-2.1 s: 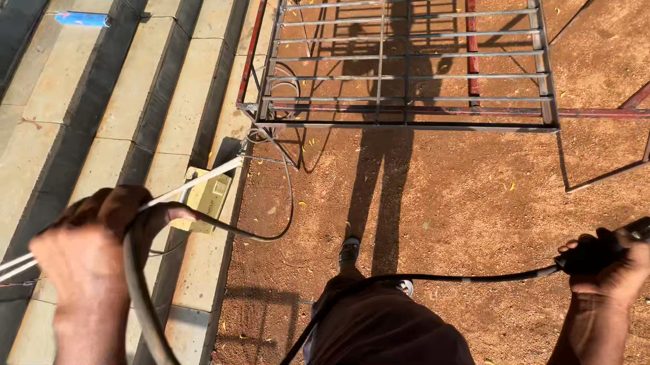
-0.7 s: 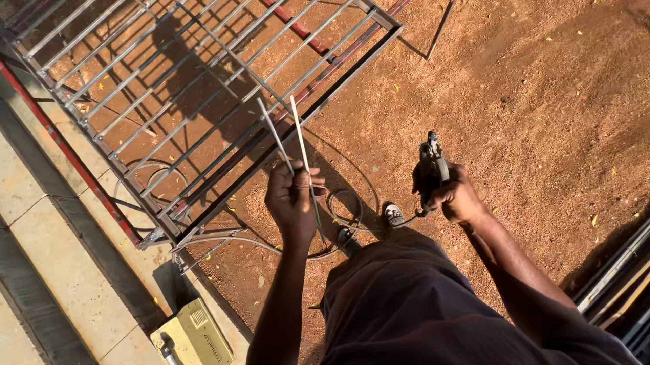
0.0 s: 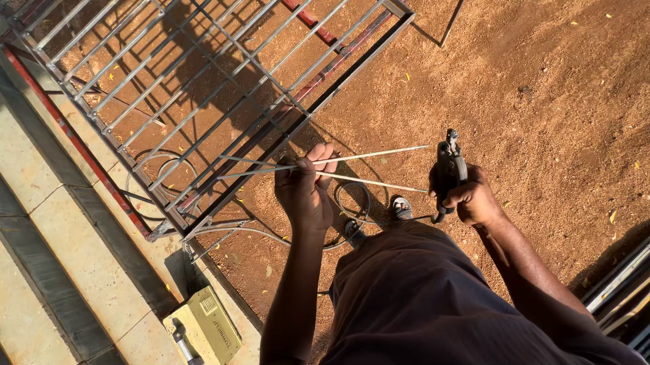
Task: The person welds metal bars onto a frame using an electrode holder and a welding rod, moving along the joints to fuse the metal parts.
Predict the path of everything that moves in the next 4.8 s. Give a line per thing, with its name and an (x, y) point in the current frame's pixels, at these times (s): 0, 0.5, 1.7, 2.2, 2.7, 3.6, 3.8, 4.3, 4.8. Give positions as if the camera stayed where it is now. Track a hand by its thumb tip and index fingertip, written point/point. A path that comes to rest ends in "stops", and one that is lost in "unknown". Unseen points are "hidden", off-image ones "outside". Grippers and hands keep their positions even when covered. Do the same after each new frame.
black electrode holder: (448, 170) (431, 180) (429, 172) (422, 174) (424, 178) (450, 181) (456, 179) (446, 158) (467, 96)
welding rod: (327, 161) (331, 165) (316, 159) (311, 160) (311, 158) (326, 176) (328, 176) (340, 145) (362, 79)
welding rod: (323, 173) (326, 177) (308, 169) (306, 169) (306, 169) (318, 187) (309, 189) (303, 174) (280, 167)
black welding cable: (418, 218) (363, 219) (367, 225) (367, 229) (372, 231) (467, 238) (474, 234) (477, 213) (471, 177)
left hand: (307, 161)/(303, 157) (307, 161)/(303, 159) (308, 156)/(298, 159) (303, 157)/(298, 158) (298, 155)/(295, 153) (321, 174)/(309, 181) (326, 178)/(307, 186) (308, 164)/(300, 158) (284, 146)/(253, 145)
right hand: (449, 200)/(441, 182) (438, 217)/(419, 173) (429, 195)/(418, 181) (424, 190)/(417, 183) (423, 198)/(413, 176) (444, 199)/(441, 186) (453, 195)/(449, 182) (443, 180)/(429, 156) (460, 98)/(453, 90)

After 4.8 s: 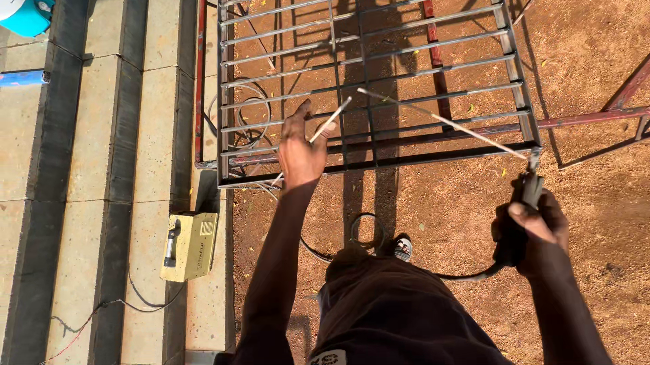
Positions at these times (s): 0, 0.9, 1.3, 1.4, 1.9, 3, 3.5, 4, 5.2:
black electrode holder: (521, 211) hidden hidden hidden (499, 79) (426, 70) (422, 75) (426, 73) (421, 71)
welding rod: (443, 120) hidden hidden hidden outside (387, 33) stops
welding rod: (313, 140) (276, 90) (308, 83) (312, 84) (301, 78) (304, 82) stops
black welding cable: (457, 277) (447, 201) (423, 210) (427, 204) (436, 176) (433, 128) (433, 132) (434, 130) (434, 125)
left hand: (329, 125)/(306, 106) (278, 67)/(284, 76) (299, 56)/(306, 61) (301, 53)/(312, 63) (287, 52)/(301, 58) (294, 57)/(301, 62) stops
right hand: (511, 208)/(515, 194) (543, 124)/(527, 118) (520, 109)/(497, 109) (518, 107)/(493, 107) (509, 73)/(489, 77) (402, 82)/(426, 69) (398, 84)/(426, 73) (400, 83)/(428, 68) (397, 80)/(424, 65)

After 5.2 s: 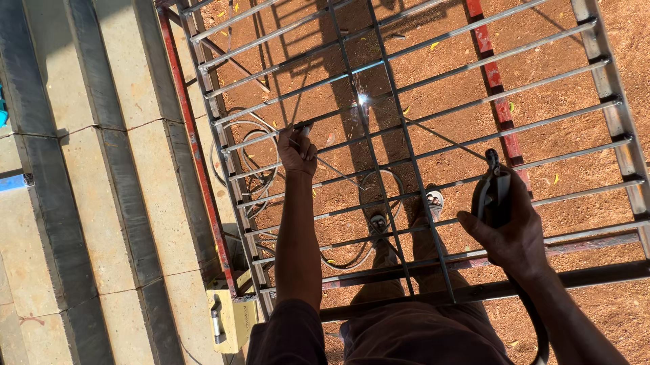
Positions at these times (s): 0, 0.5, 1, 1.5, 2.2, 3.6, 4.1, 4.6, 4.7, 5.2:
black electrode holder: (494, 197) (494, 194) (493, 193) (493, 193) (537, 187) (537, 189) (537, 192) (536, 212) (516, 220) (424, 257)
welding rod: (427, 130) (425, 128) (425, 127) (424, 126) (465, 108) (469, 117) (471, 118) (472, 121) (454, 131) (391, 176)
black welding cable: (539, 326) (541, 327) (541, 326) (544, 327) (554, 328) (561, 330) (561, 333) (575, 363) outside hidden
left hand: (286, 126)/(301, 127) (288, 125)/(296, 129) (288, 127)/(302, 126) (288, 127)/(302, 124) (287, 126)/(299, 125) (287, 126)/(300, 123) (289, 127)/(302, 122) (298, 129)/(304, 138) (297, 131)/(304, 138) (299, 126)/(315, 119)
right hand: (461, 218)/(494, 175) (461, 219)/(495, 172) (460, 217)/(496, 169) (462, 217)/(494, 172) (492, 206)/(526, 180) (496, 208)/(526, 181) (497, 211)/(527, 179) (494, 235)/(561, 181) (484, 247)/(537, 194) (419, 271)/(433, 231)

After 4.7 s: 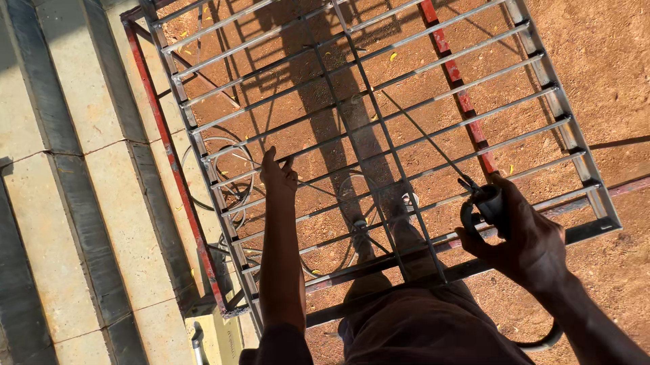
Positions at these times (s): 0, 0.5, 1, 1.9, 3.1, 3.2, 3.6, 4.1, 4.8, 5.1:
black electrode holder: (485, 206) (411, 252) (404, 240) (413, 234) (385, 243) (381, 245) (383, 240) (383, 238) (387, 235) (384, 240)
welding rod: (421, 133) (371, 180) (377, 170) (384, 162) (348, 180) (345, 179) (346, 176) (347, 173) (351, 170) (344, 166)
welding rod: (284, 177) (297, 166) (305, 165) (308, 162) (300, 153) (299, 152) (309, 152) stops
left hand: (272, 150)/(279, 156) (274, 145)/(289, 138) (285, 142)/(294, 145) (291, 140)/(298, 141) (292, 134)/(298, 133) (293, 135)/(299, 133) (297, 133)/(304, 132) (300, 131)/(304, 139) (299, 133)/(301, 140) (292, 135)/(295, 129)
right hand: (462, 235)/(499, 180) (408, 267)/(417, 224) (401, 254)/(412, 216) (408, 253)/(421, 209) (385, 254)/(383, 219) (382, 257)/(377, 221) (384, 254)/(383, 214) (386, 255)/(382, 214) (390, 253)/(387, 211) (381, 252)/(379, 222)

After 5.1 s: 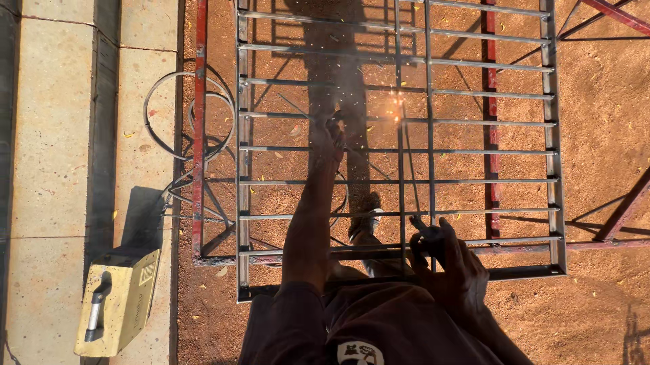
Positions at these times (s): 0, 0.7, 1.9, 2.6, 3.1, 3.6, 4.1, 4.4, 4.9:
black electrode holder: (427, 241) (489, 249) (473, 247) (469, 246) (470, 244) (490, 247) (486, 246) stops
welding rod: (410, 160) (452, 178) (440, 187) (437, 187) (441, 189) (463, 190) (458, 189) stops
welding rod: (332, 136) (302, 161) (289, 162) (293, 164) (292, 165) (292, 168) (285, 164) stops
left hand: (326, 111)/(329, 107) (310, 136)/(305, 140) (292, 130)/(298, 142) (294, 138)/(292, 133) (293, 135)/(295, 137) (292, 130)/(304, 141) (277, 130)/(279, 134) stops
right hand: (410, 253)/(437, 222) (459, 262)/(480, 244) (451, 264)/(473, 228) (449, 264)/(466, 231) (451, 266)/(470, 229) (472, 261)/(481, 243) (468, 262)/(477, 241) (464, 264)/(474, 239) (464, 265)/(476, 235)

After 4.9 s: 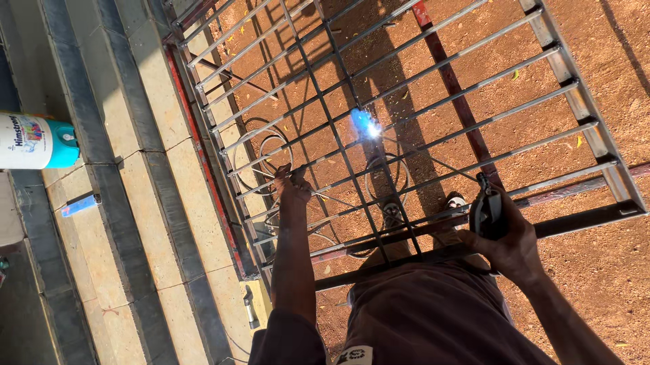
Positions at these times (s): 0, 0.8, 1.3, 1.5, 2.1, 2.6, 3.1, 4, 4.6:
black electrode holder: (487, 209) (467, 213) (367, 258) (365, 257) (350, 260) (354, 259) (353, 262) (333, 272) (337, 270)
welding rod: (428, 156) (421, 156) (349, 196) (348, 187) (339, 188) (346, 190) (345, 192) (320, 204) (326, 204)
welding rod: (303, 189) (296, 212) (300, 199) (302, 198) (304, 196) (302, 197) (303, 196) (312, 193) (303, 196)
left hand: (280, 166)/(288, 166) (285, 188)/(292, 194) (283, 176)/(299, 175) (281, 171)/(303, 169) (287, 172)/(308, 170) (287, 174)/(301, 173) (288, 173)/(304, 170) (297, 172)/(315, 169) (291, 172)/(305, 174)
right hand: (461, 237)/(484, 195) (436, 238)/(475, 188) (362, 276)/(379, 241) (361, 281)/(378, 244) (353, 284)/(356, 251) (355, 283)/(363, 248) (351, 288)/(361, 251) (335, 290)/(335, 254) (341, 291)/(338, 252)

